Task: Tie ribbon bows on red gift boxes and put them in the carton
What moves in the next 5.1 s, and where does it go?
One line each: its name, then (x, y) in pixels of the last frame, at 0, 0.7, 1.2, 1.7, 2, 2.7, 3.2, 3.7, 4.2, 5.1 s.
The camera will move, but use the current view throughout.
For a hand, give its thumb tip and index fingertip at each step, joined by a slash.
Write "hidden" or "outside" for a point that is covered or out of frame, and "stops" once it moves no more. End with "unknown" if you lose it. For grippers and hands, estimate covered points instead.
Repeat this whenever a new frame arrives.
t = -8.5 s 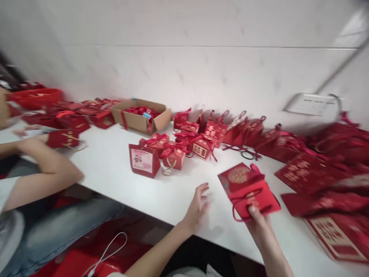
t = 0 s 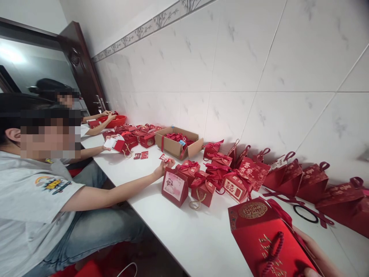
red gift box with round gold emblem: hidden hidden (294, 272) (283, 249) stops
small red and white candy packet: (165, 160) (159, 160) (196, 182) outside outside outside outside outside outside (148, 173)

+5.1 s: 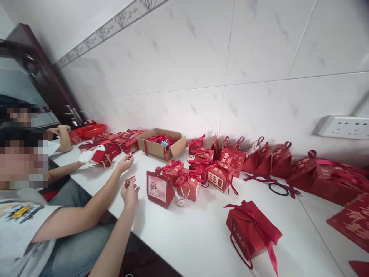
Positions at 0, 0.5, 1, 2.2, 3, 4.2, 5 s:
red gift box with round gold emblem: (253, 229) (253, 229) (253, 229) (256, 239) (255, 240) hidden hidden
small red and white candy packet: (130, 182) (122, 166) (122, 166) hidden hidden hidden hidden
left hand: (136, 177)/(135, 179) (133, 168)/(128, 168) (177, 196)/(168, 189) (232, 271)/outside (235, 220)/(226, 231) outside unknown

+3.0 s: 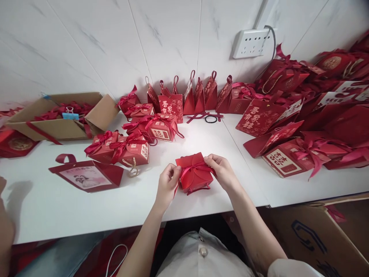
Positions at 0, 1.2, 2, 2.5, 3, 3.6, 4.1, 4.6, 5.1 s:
red gift box with round gold emblem: (194, 172) (315, 200) outside outside hidden hidden hidden hidden hidden
red gift box with double-happiness label: (288, 157) (288, 157) (288, 157) (288, 157) (288, 157) (288, 157) (269, 167) (193, 180) (192, 180)
left hand: (180, 165)/(176, 177) (238, 191)/(230, 197) (310, 220)/(337, 220) (304, 219)/(337, 223) (302, 223)/(339, 225) (244, 183)/(260, 181) (210, 178)/(212, 167) (175, 180)/(169, 168) (176, 176)/(170, 189)
right hand: (203, 156)/(209, 166) (341, 210)/(301, 187) outside outside unknown

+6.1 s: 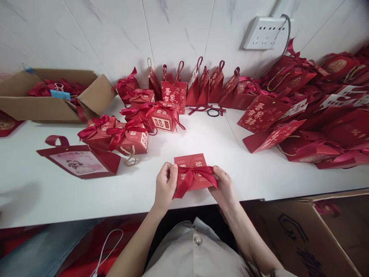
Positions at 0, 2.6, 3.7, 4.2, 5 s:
red gift box with gold characters: (164, 118) hidden (162, 120) (182, 163) (185, 172)
left hand: (175, 164)/(171, 178) (299, 226)/(332, 225) (187, 186)/(194, 184) (137, 186)/(144, 196) (171, 165)/(167, 175)
right hand: (214, 167)/(219, 179) outside (161, 123)/(171, 101) (188, 175)/(189, 138) (194, 161)/(200, 172)

